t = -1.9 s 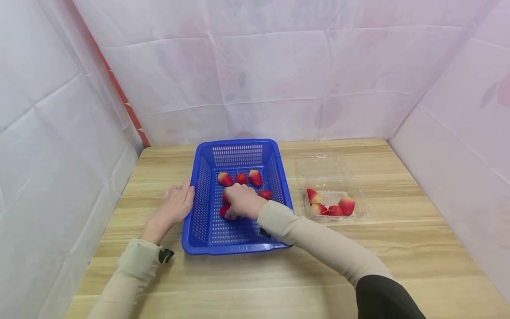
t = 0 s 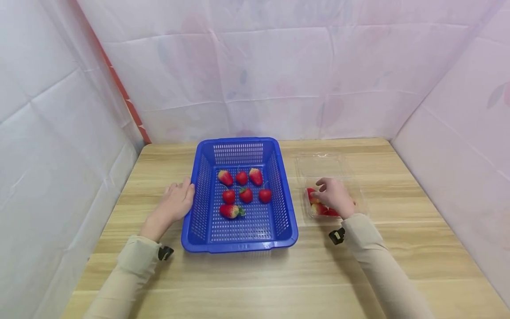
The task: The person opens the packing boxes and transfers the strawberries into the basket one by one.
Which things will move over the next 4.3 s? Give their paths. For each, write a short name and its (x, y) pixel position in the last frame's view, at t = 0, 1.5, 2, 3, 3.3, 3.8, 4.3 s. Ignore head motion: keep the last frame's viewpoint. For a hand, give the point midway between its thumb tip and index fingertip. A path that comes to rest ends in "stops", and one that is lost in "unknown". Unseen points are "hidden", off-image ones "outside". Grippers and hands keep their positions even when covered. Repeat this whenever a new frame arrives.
red strawberry with pale top: (313, 194) (311, 183) (292, 180) (255, 182) (250, 189) (248, 203) (246, 208)
right hand: (324, 191) (319, 187) (299, 183) (262, 185) (257, 192) (255, 205) (254, 210)

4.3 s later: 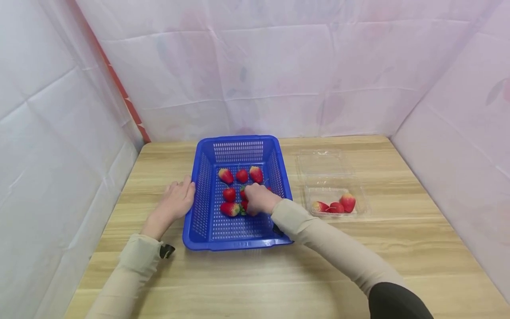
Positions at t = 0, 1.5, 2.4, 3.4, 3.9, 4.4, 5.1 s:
red strawberry with pale top: (320, 206) (320, 206) (320, 206) (320, 206) (320, 205) (319, 200) (314, 183)
right hand: (254, 208) (265, 188) (323, 176) (339, 205) (329, 209) (327, 206) (320, 189)

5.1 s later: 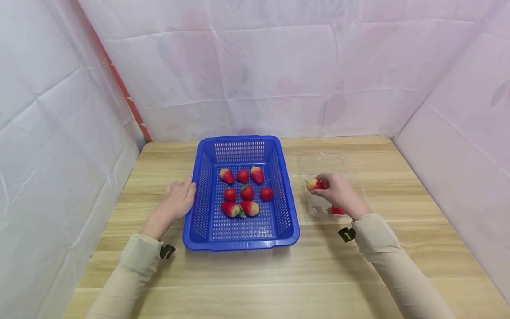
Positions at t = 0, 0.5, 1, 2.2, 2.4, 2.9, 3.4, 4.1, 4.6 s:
red strawberry with pale top: (316, 184) (294, 177) (278, 181) (259, 190) (262, 200) (265, 207) stops
right hand: (321, 191) (299, 182) (284, 187) (267, 193) (268, 197) (269, 205) (269, 202) (302, 187) unknown

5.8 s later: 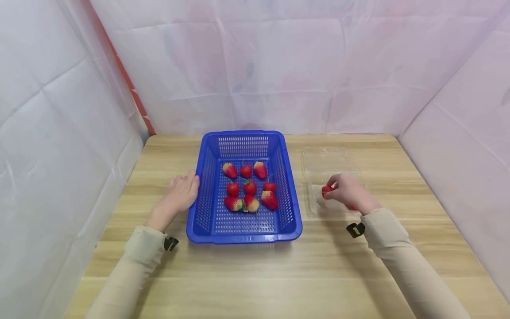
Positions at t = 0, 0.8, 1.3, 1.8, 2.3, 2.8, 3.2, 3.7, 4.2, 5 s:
small round red strawberry: (328, 191) (289, 180) (255, 189) (242, 202) (235, 218) (238, 224) (242, 227) stops
red strawberry with pale top: (351, 207) (351, 207) (351, 207) (351, 207) (351, 207) (351, 207) (351, 207) (351, 207) (351, 207) (339, 185)
right hand: (335, 196) (295, 182) (260, 194) (243, 204) (231, 217) (232, 223) (235, 216) (285, 170) (353, 170) (351, 188)

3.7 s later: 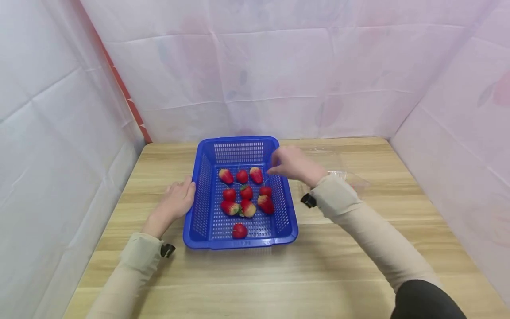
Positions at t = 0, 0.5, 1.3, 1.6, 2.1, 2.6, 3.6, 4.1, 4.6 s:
red strawberry with pale top: (342, 186) (342, 186) (332, 188) (333, 188) (333, 184) (325, 161) (255, 211) (257, 224) (259, 229)
clear plastic clamshell box: (329, 174) (329, 174) (323, 181) (323, 183) (322, 182) (323, 176) stops
right hand: (280, 174) (345, 172) (345, 190) (342, 189) (343, 187) (332, 162) (267, 216) (257, 224) (259, 229)

